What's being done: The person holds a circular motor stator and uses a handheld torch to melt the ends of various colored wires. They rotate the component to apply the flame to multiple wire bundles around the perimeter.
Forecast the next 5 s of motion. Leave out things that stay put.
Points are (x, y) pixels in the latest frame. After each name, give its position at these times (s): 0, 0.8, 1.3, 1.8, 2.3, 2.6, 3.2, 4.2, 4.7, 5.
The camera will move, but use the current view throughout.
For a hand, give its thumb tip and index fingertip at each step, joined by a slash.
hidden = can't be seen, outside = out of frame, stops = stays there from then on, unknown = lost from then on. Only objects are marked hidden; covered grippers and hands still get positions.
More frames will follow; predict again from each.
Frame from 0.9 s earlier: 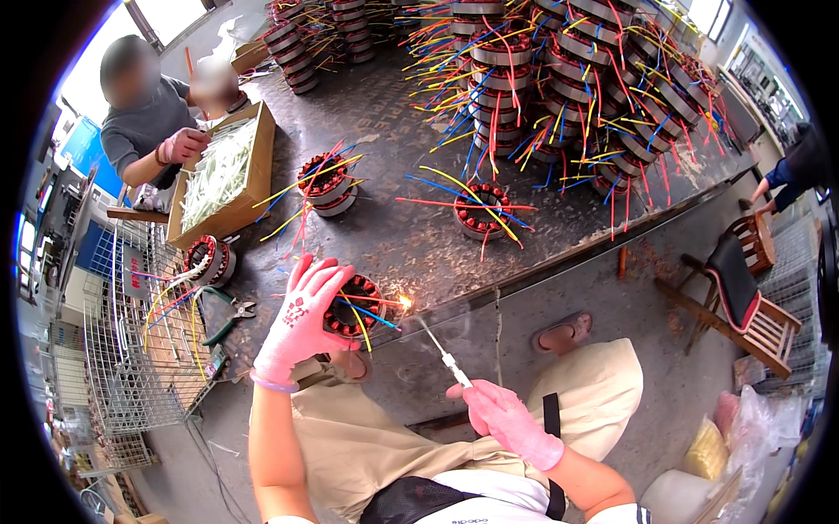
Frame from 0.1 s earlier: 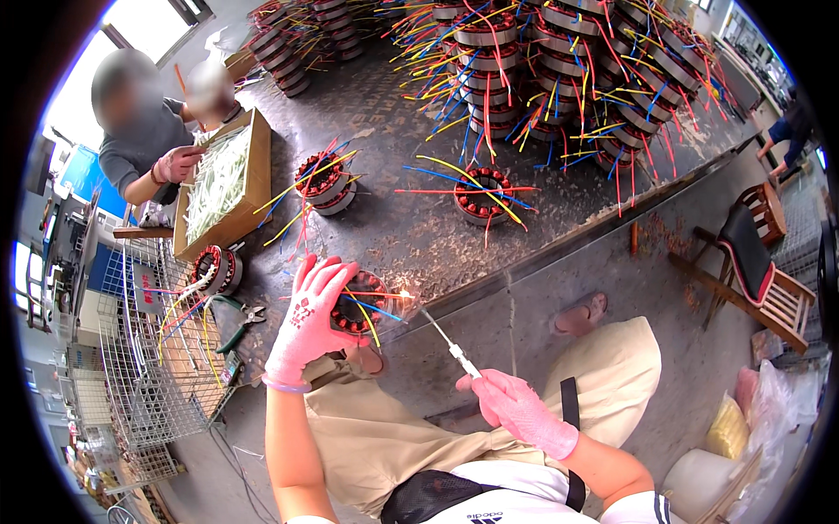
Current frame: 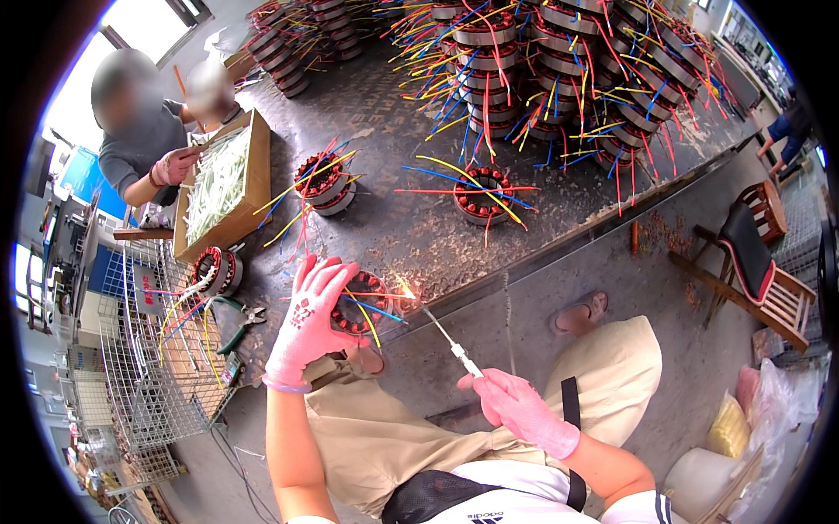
handheld gas torch: (464, 360) (465, 359) (464, 359) (463, 360) (465, 359) (463, 360) (464, 361) (563, 333) stops
round motor stator with colored wires: (354, 303) (355, 303) (355, 303) (355, 303) (354, 303) (354, 303) (355, 303) (293, 223) (314, 168) (309, 167)
right hand: (479, 380)/(462, 387) (479, 382)/(461, 388) (477, 381)/(462, 389) (477, 383)/(460, 389) (478, 382)/(462, 389) (476, 383)/(460, 390) (477, 383)/(461, 390) (576, 360)/(549, 362) (576, 350)/(548, 355) (578, 352)/(548, 359)

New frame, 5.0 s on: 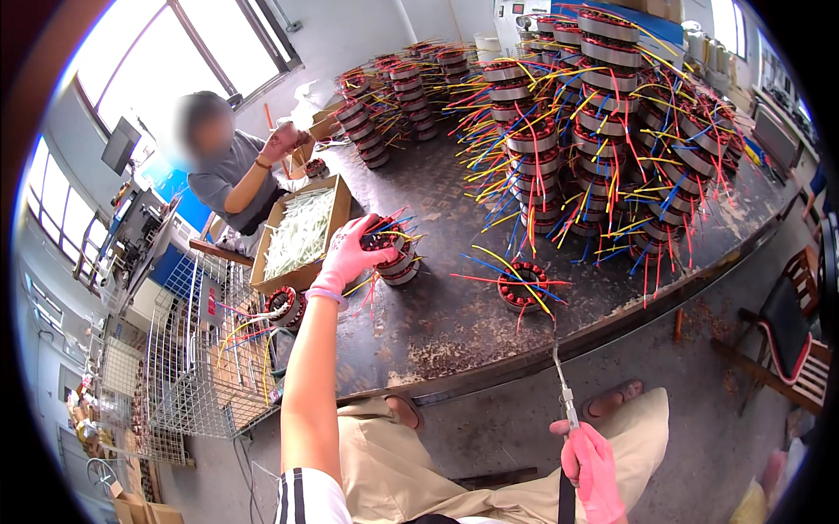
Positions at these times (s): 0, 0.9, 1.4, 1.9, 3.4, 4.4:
handheld gas torch: (570, 406) (573, 413) (578, 418) (589, 426) (597, 424) (504, 438)
round motor stator with colored wires: (523, 286) (523, 286) (523, 286) (523, 286) (512, 291) (410, 360)
left hand: (393, 256)/(374, 216) (399, 255)/(385, 225) (391, 259)/(373, 226) (396, 258)/(381, 225) (511, 326)/(524, 267) (428, 384)/(416, 326)
right hand: (580, 427)/(555, 431) (581, 435)/(557, 436) (585, 442)/(560, 442) (594, 452)/(568, 449) (601, 448)/(577, 445) (510, 456)/(498, 453)

